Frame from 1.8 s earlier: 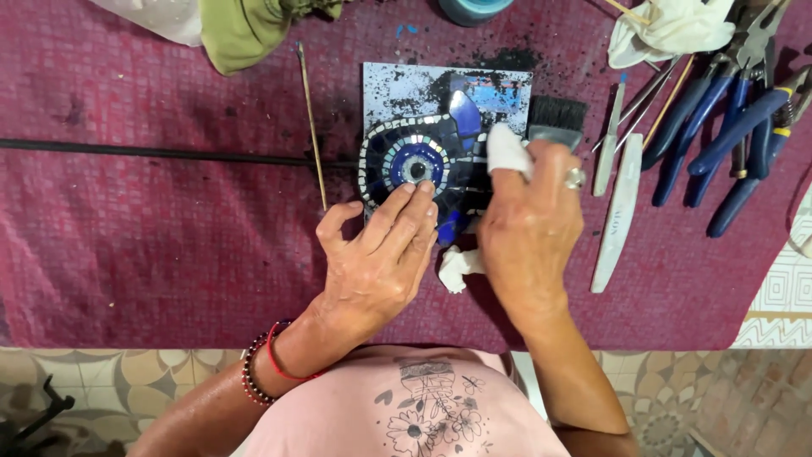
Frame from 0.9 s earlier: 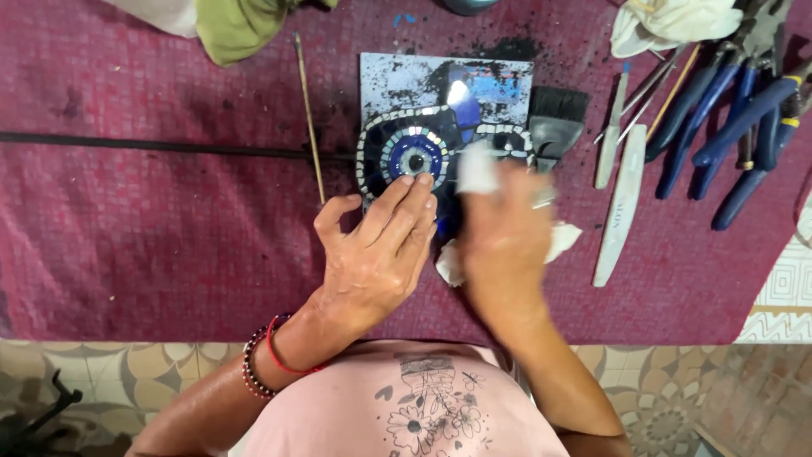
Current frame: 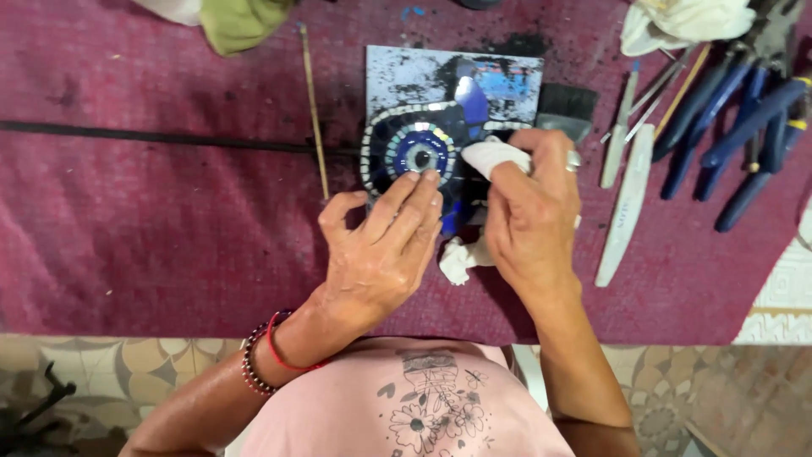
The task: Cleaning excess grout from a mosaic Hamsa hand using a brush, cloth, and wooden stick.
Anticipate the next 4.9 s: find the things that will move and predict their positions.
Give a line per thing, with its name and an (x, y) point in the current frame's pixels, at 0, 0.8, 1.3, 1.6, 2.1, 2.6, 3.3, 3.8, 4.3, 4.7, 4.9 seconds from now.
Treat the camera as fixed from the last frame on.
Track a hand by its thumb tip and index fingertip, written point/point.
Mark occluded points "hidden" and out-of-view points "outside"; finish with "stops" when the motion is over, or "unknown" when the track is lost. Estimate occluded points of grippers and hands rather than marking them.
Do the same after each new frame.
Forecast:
white wiping cloth: (497, 160) (519, 154) (544, 161) (548, 157) (501, 158) (518, 168) (533, 161) (538, 152) (516, 144) (538, 148) (533, 153)
right hand: (515, 172)/(492, 174) (525, 159)/(493, 157) (550, 173)/(527, 175) (550, 168)/(537, 182) (517, 169)/(510, 181) (532, 176)/(519, 189) (549, 177)/(532, 184) (538, 171)/(534, 149) (533, 170)/(520, 135) (548, 181)/(540, 138) (546, 192)/(538, 143)

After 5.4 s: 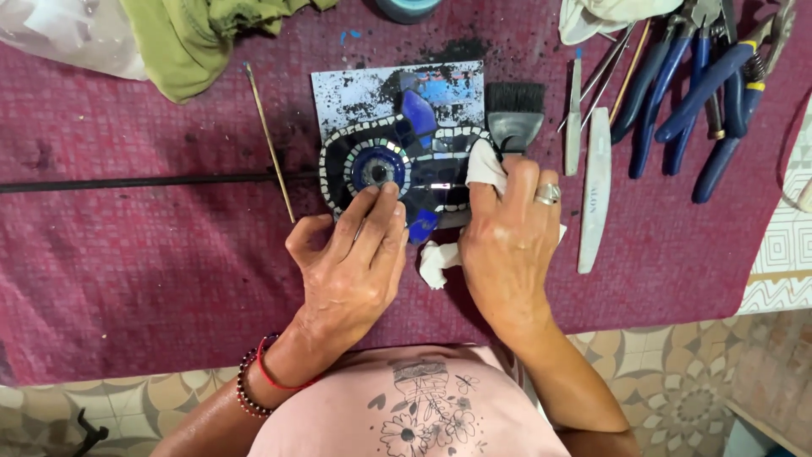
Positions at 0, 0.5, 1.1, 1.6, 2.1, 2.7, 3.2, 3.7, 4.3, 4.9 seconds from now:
white wiping cloth: (486, 170) (531, 174) (502, 168) (508, 166) (517, 145) (517, 170) (525, 172) (525, 173) (515, 210) (512, 196)
left hand: (398, 214)/(403, 210) (413, 206)/(426, 199) (460, 180)/(472, 171) stops
right hand: (513, 190)/(491, 157) (543, 196)/(521, 170) (520, 200)/(503, 168) (525, 186)/(504, 166) (534, 167)/(519, 177) (529, 177)/(508, 174) (535, 186)/(517, 183) (540, 182)/(514, 171) (532, 216)/(519, 217) (522, 204)/(508, 185)

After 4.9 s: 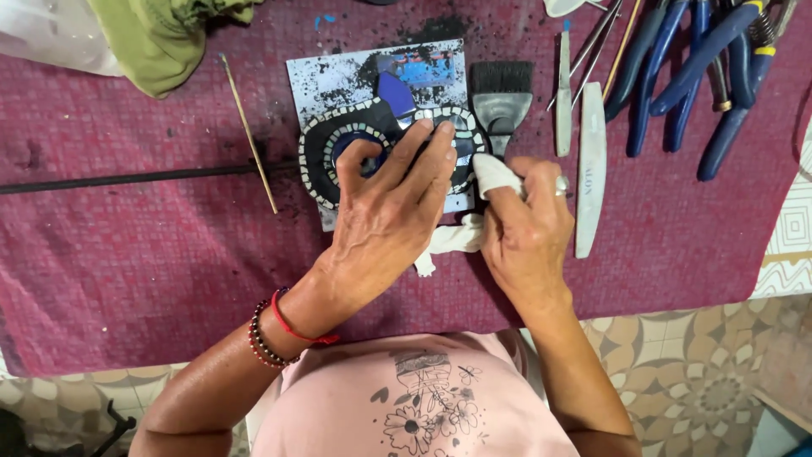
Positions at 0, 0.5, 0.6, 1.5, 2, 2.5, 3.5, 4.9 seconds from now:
white wiping cloth: (496, 179) (486, 204) (498, 196) (499, 172) (476, 177) (477, 176) (427, 175) (488, 227)
left hand: (434, 166)/(450, 155) (432, 167)/(450, 155) (433, 167)/(450, 156) (429, 175)/(448, 153) (418, 184)/(453, 145) (381, 180)/(414, 83) (372, 169)/(401, 73) (457, 227)/(458, 221)
right hand: (508, 186)/(492, 168) (505, 202)/(494, 206) (509, 197)/(504, 196) (505, 179)/(479, 169) (490, 189)/(483, 195) (483, 183)/(475, 190) (437, 179)/(425, 185) (483, 358)/(487, 183)

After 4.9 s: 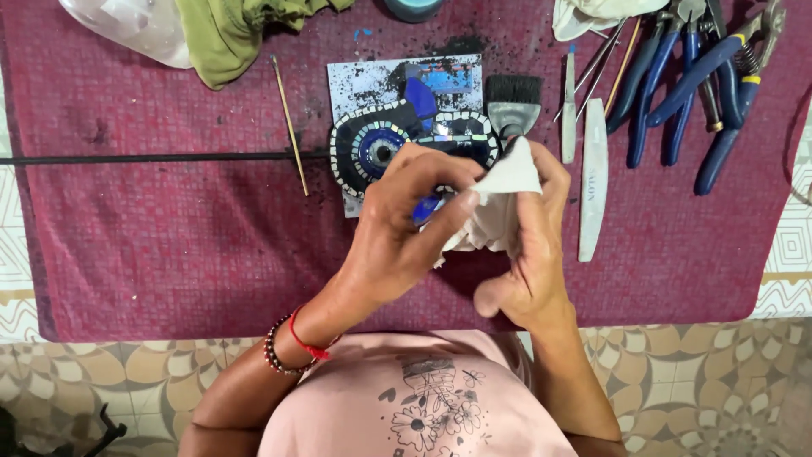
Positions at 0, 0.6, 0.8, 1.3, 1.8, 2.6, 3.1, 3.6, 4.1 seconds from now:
white wiping cloth: (497, 201) (484, 221) (510, 236) (511, 210) (487, 197) (512, 187) (471, 220) (485, 206) (508, 208)
left hand: (471, 197)/(471, 194) (476, 167)/(487, 159) (496, 221)/(505, 210) (397, 165)/(418, 150) (414, 157)/(403, 124) stops
right hand: (490, 310)/(497, 171) (473, 240)/(495, 252) (507, 241)/(504, 250) (533, 200)/(521, 195) (492, 187)/(498, 197) (516, 192)/(507, 198) (464, 209)/(477, 211) (498, 203)/(489, 211) (526, 213)/(504, 213)

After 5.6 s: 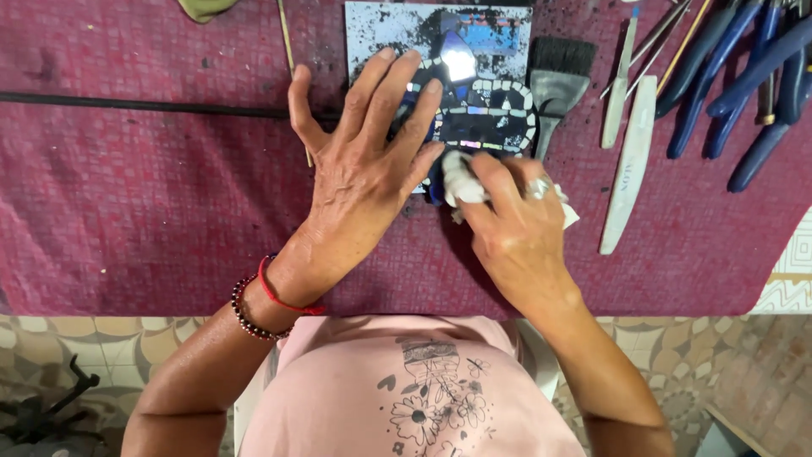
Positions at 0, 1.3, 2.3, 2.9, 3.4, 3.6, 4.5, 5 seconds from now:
white wiping cloth: (464, 183) (459, 167) (517, 178) (486, 192) (494, 168) (500, 179) (471, 163) (515, 135)
left hand: (441, 131)/(436, 88) (440, 128)/(437, 93) (443, 129)/(440, 93) (437, 127)/(439, 93) (437, 126)/(439, 92) (440, 129)/(441, 92) (425, 129)/(435, 86) (424, 130)/(432, 85)
right hand: (481, 175)/(468, 176) (480, 178)/(464, 155) (530, 183)/(508, 170) (501, 194)/(495, 177) (505, 182)/(495, 167) (516, 186)/(502, 163) (498, 163)/(479, 149) (541, 159)/(503, 158)

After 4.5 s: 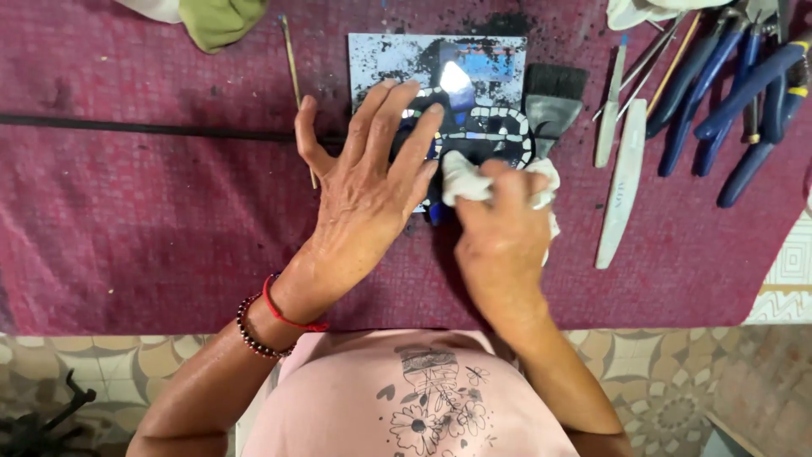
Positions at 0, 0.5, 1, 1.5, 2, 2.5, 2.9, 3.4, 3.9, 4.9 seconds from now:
white wiping cloth: (469, 182) (512, 155) (514, 146) (487, 163) (487, 167) (487, 181) (488, 177) (461, 169) (466, 192) (491, 194)
left hand: (424, 150)/(434, 111) (424, 151)/(431, 109) (424, 150)/(433, 107) (422, 149)/(431, 107) (422, 150)/(430, 108) (424, 149)/(430, 107) (422, 148)/(431, 108) (411, 152)/(429, 106) (406, 149)/(426, 107) (400, 151)/(424, 116)
right hand: (495, 181)/(477, 168) (537, 178)/(501, 177) (536, 155)/(487, 146) (530, 190)/(488, 179) (521, 192)/(484, 184) (510, 198)/(480, 196) (508, 190)/(481, 187) (490, 184)/(458, 174) (488, 195)/(463, 180) (485, 195)/(486, 195)

